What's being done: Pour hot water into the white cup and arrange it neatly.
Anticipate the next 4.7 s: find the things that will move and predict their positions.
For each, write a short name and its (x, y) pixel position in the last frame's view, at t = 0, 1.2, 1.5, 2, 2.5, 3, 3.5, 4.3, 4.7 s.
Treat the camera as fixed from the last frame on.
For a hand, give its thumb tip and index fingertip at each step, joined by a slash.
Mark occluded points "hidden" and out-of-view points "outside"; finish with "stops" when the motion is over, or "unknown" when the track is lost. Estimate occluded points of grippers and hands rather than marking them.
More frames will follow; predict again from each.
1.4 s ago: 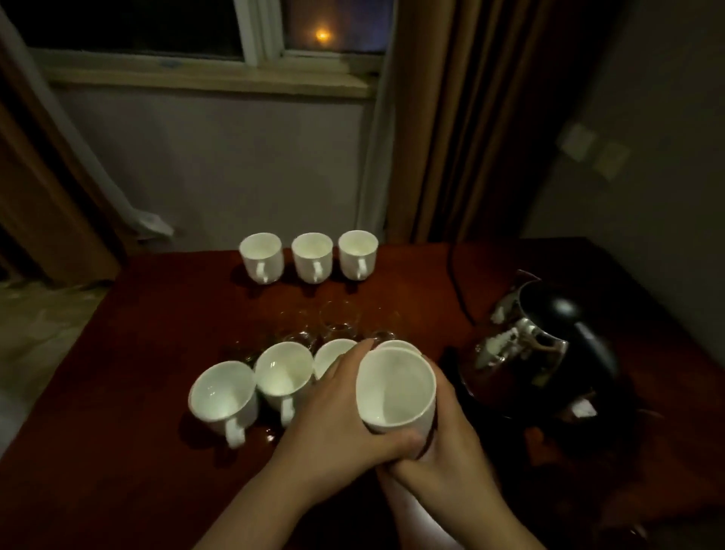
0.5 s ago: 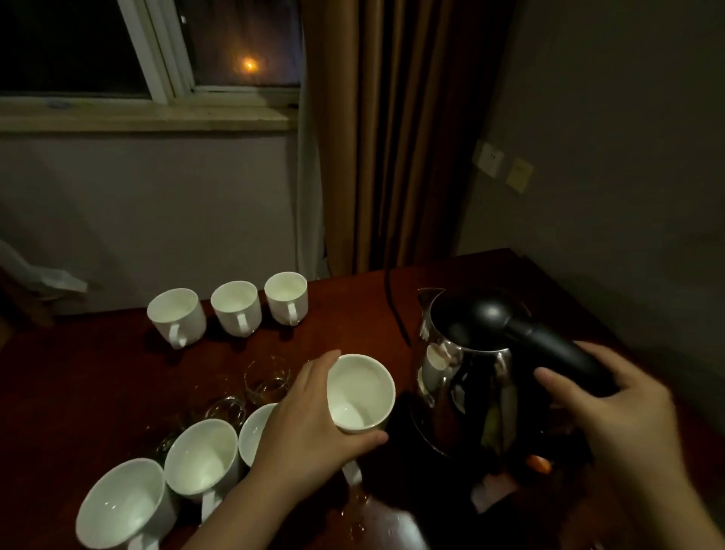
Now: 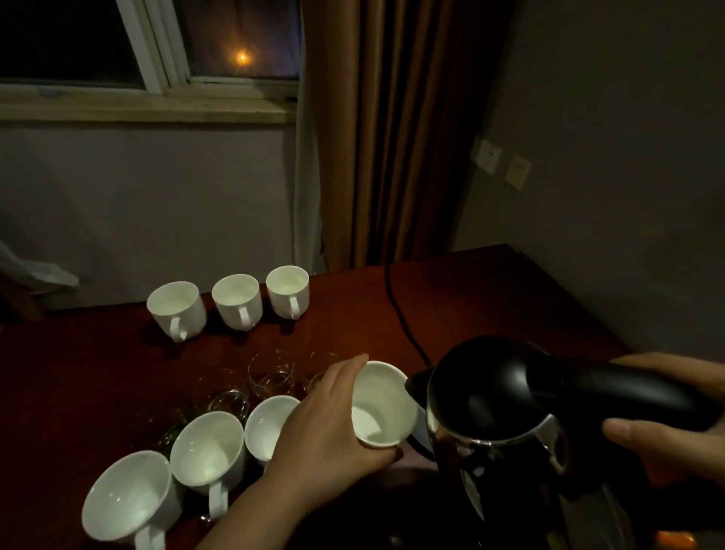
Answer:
steel electric kettle with black handle: hidden hidden hidden hidden hidden hidden (470, 392) (466, 373) (466, 373)
white ceramic mug: hidden hidden hidden hidden hidden hidden (344, 387) (357, 383) (362, 379)

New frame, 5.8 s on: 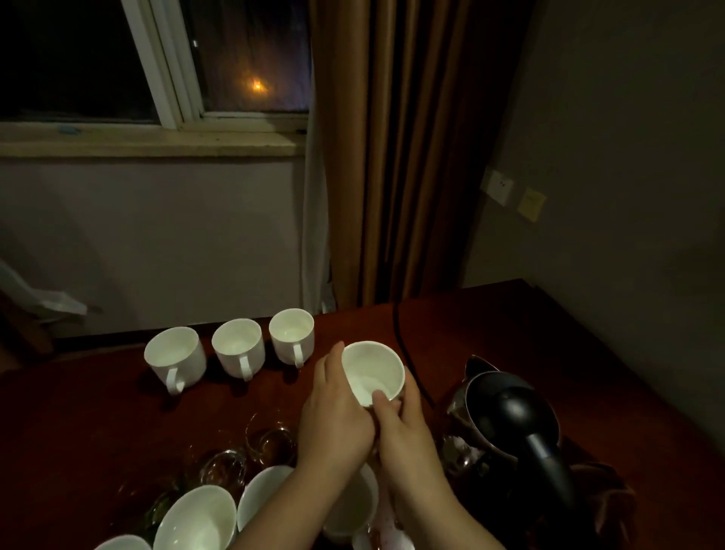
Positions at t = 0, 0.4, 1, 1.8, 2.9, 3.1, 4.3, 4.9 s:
white ceramic mug: (372, 376) (363, 337) (337, 332) stops
white ceramic mug: (351, 505) (351, 505) (351, 505) (351, 505) (390, 539) (399, 547) outside outside
white ceramic mug: (264, 499) (264, 499) (264, 499) (264, 499) outside outside outside outside
white ceramic mug: (196, 522) (196, 522) (196, 522) (196, 522) (196, 522) (196, 522) outside outside
white ceramic mug: (122, 543) (122, 543) (122, 543) (122, 543) (122, 543) (122, 543) outside outside
small clear glass: (328, 433) (328, 433) (328, 433) (328, 433) (361, 468) (367, 478) (368, 472) (368, 472)
small clear glass: (272, 438) (272, 438) hidden hidden (303, 475) (313, 485) (311, 493) (311, 493)
small clear glass: (219, 463) (219, 463) (219, 463) (219, 463) (219, 463) (219, 463) (225, 516) (230, 532)
small clear glass: (151, 501) (151, 501) (151, 501) (151, 501) (151, 501) (151, 501) (149, 542) outside
left hand: (381, 381)/(339, 327) (370, 344)/(335, 310) (348, 347)/(331, 324) (289, 392)/(292, 371) (296, 499)/(323, 478) (311, 510)/(335, 482) outside outside/(123, 549)
right hand: (372, 388)/(393, 354) (381, 334)/(375, 324) (354, 321)/(350, 320) (346, 379)/(351, 359) (384, 498)/(364, 481) (389, 515)/(371, 483) outside/(235, 531) outside/(411, 516)

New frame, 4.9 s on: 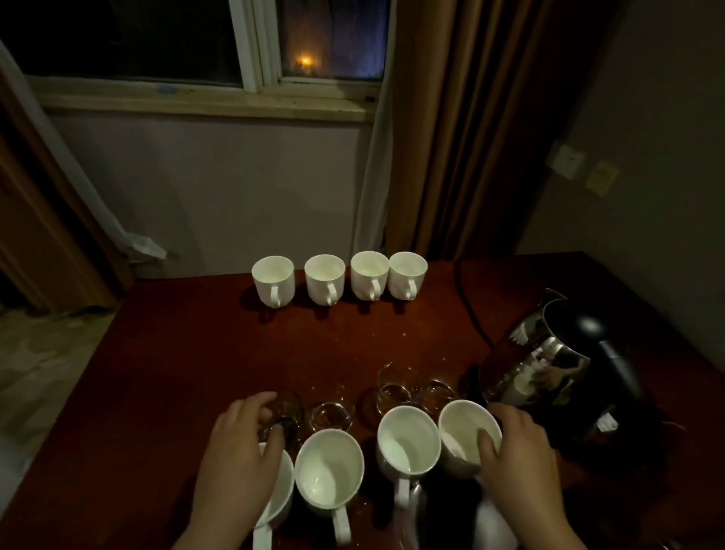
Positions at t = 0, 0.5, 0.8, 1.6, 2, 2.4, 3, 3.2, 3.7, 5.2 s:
steel electric kettle with black handle: (555, 369) (555, 369) (555, 369) (557, 368) (548, 367) (550, 362) (571, 351) (578, 357) (574, 380) (590, 375)
white ceramic mug: (468, 437) (487, 457) (506, 425) (498, 381) (484, 361) (471, 348) (455, 340) (457, 348) (468, 361) (464, 360)
left hand: (277, 422)/(276, 387) (488, 481)/(456, 403) (541, 474)/(469, 376) (528, 423)/(489, 343) (509, 401)/(476, 331) (496, 385)/(473, 320) (484, 374)/(446, 314) (483, 381)/(449, 317) (501, 393)/(464, 320) (493, 390)/(465, 325)
right hand: (480, 433)/(486, 410) (484, 498)/(493, 526) (527, 465)/(535, 496) (606, 388)/(635, 370) (582, 377)/(620, 359) (583, 364)/(617, 342) (659, 347)/(665, 289) outside/(673, 289) (672, 365)/(665, 294) (623, 322)/(587, 266)

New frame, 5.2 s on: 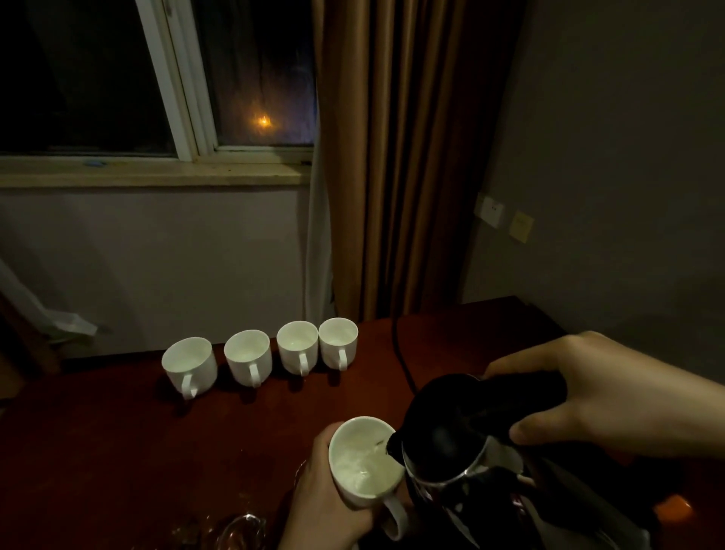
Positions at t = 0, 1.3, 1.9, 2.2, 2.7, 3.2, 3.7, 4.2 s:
steel electric kettle with black handle: (493, 471) (516, 481) (477, 428) (475, 431) (488, 443) (480, 436) (486, 433) (486, 433)
white ceramic mug: (367, 464) (333, 438) (301, 430) (294, 433) (286, 438) (297, 435) (236, 417) (191, 419)
left hand: (397, 500)/(367, 421) (360, 476)/(314, 399) (329, 467)/(280, 393) (321, 468)/(273, 396) (311, 479)/(265, 402) (321, 471)/(277, 400) (258, 449)/(224, 389) (199, 443)/(186, 404)
right hand: (494, 429)/(462, 359) (531, 457)/(506, 394) (508, 446)/(526, 407) (511, 452)/(529, 414) (520, 478)/(538, 439) (524, 459)/(540, 420) (255, 406)/(258, 397) (208, 427)/(218, 414)

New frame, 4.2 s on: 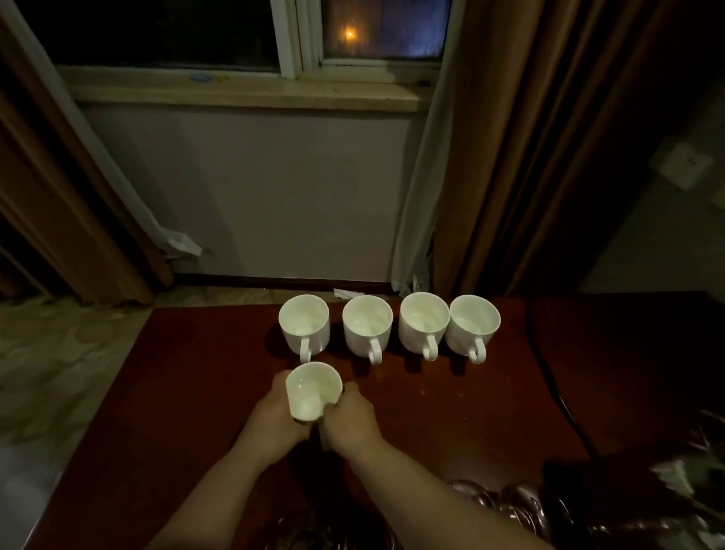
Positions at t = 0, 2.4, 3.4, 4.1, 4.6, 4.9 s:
steel electric kettle with black handle: (668, 488) (668, 488) (691, 496) outside outside outside
white ceramic mug: (314, 392) (313, 415) stops
left hand: (322, 419)/(307, 372) outside outside outside outside outside
right hand: (332, 406)/(339, 388) outside outside outside outside outside

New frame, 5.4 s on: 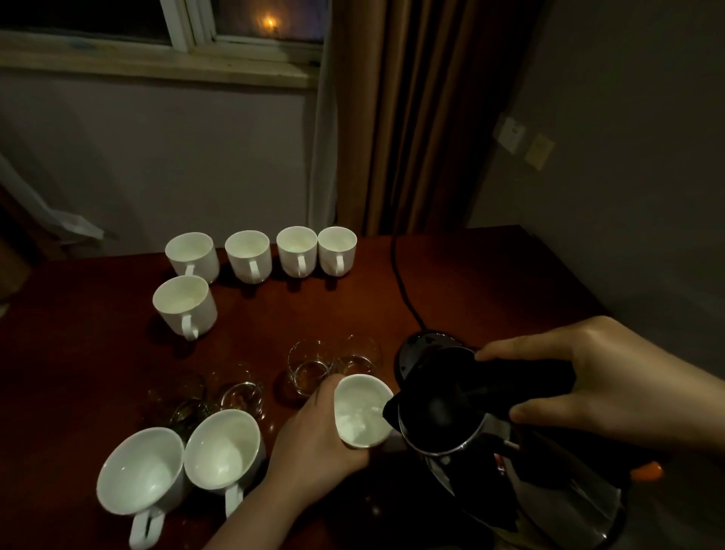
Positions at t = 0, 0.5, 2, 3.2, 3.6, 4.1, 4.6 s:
steel electric kettle with black handle: (498, 445) (496, 449) (466, 346) (477, 332) stops
white ceramic mug: (364, 412) (361, 415) (335, 378) (331, 342) (271, 279) (245, 293) (240, 294)
left hand: (385, 445)/(360, 377) (385, 446)/(356, 378) (367, 413)/(327, 349) (362, 371)/(325, 316) (295, 299)/(255, 266) (259, 308)/(222, 301) (254, 306)/(229, 305)
right hand: (503, 417)/(469, 352) (500, 424)/(469, 361) (499, 353)/(530, 313) (346, 366)/(347, 335) (285, 284)/(282, 266) (266, 289)/(265, 294) (262, 290)/(258, 292)

